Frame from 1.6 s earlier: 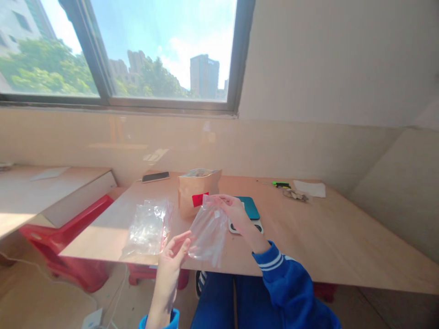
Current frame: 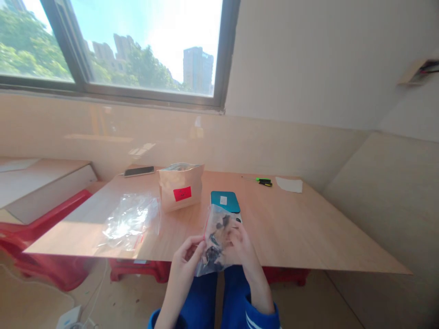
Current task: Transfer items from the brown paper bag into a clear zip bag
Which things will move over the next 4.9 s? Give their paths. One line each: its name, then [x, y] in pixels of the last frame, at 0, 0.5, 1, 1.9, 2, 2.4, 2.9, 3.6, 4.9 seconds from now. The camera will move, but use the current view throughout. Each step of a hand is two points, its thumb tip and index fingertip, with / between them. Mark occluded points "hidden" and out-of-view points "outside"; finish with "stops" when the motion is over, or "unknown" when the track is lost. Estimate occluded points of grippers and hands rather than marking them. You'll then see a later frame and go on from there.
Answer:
clear zip bag with red seal: [217, 239] [198, 237] [188, 247] [194, 262] [227, 259] [232, 255] [210, 261] [211, 272] [195, 265]
left hand: [208, 243]/[209, 241] [212, 246]/[208, 254] [209, 247]/[210, 250] [211, 253]/[210, 274] [211, 258]/[209, 280] [194, 247]/[207, 241] [191, 242]/[197, 231] [202, 244]/[208, 241] [190, 240]/[197, 235]
right hand: [229, 227]/[229, 221] [208, 240]/[208, 236] [208, 241]/[202, 239] [226, 238]/[223, 237] [243, 231]/[240, 230] [250, 229]/[245, 228] [226, 243]/[222, 236] [212, 264]/[214, 246] [209, 253]/[207, 242]

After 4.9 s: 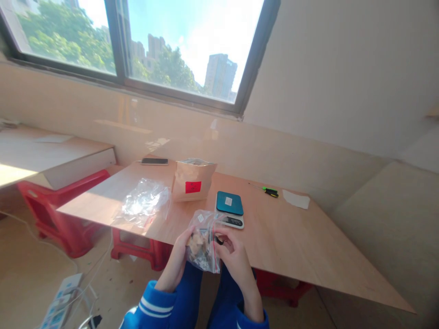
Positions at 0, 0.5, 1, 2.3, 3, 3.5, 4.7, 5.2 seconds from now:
clear zip bag with red seal: [204, 241] [184, 224] [176, 220] [196, 225] [168, 213] [158, 212] [160, 216] [162, 209]
bunch of dark dried herb pieces: [219, 240] [221, 185] [196, 165] hidden hidden hidden hidden hidden
bunch of tan and dark dried herb slices: [198, 245] [176, 234] [169, 228] [195, 234] [214, 191] [201, 160] [202, 171] hidden
left hand: [196, 226]/[202, 225] [174, 221]/[184, 220] [163, 216]/[172, 209] [188, 227]/[190, 225] [153, 219]/[154, 214] [140, 218]/[141, 213] [146, 219]/[147, 214] [154, 217]/[151, 209]
right hand: [212, 241]/[211, 231] [221, 188]/[221, 185] [194, 164]/[193, 165] [198, 232]/[196, 225] [216, 192]/[219, 187] [201, 161]/[197, 157] [195, 169]/[194, 171] [200, 158]/[194, 161]

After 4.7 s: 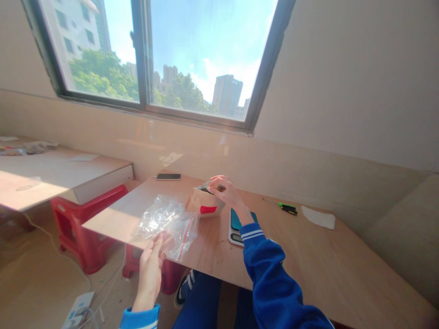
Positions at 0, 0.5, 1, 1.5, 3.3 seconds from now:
clear zip bag with red seal: [176, 235] [179, 228] [188, 228] [186, 242] [165, 219]
left hand: [163, 238]/[164, 232] [172, 237]/[168, 227] [186, 247]/[176, 227] [180, 236]/[178, 237] [176, 213]/[175, 207]
right hand: [210, 187]/[209, 189] [215, 176]/[209, 178] [196, 222]/[196, 216] [191, 236]/[195, 234] [323, 280]/[316, 272]

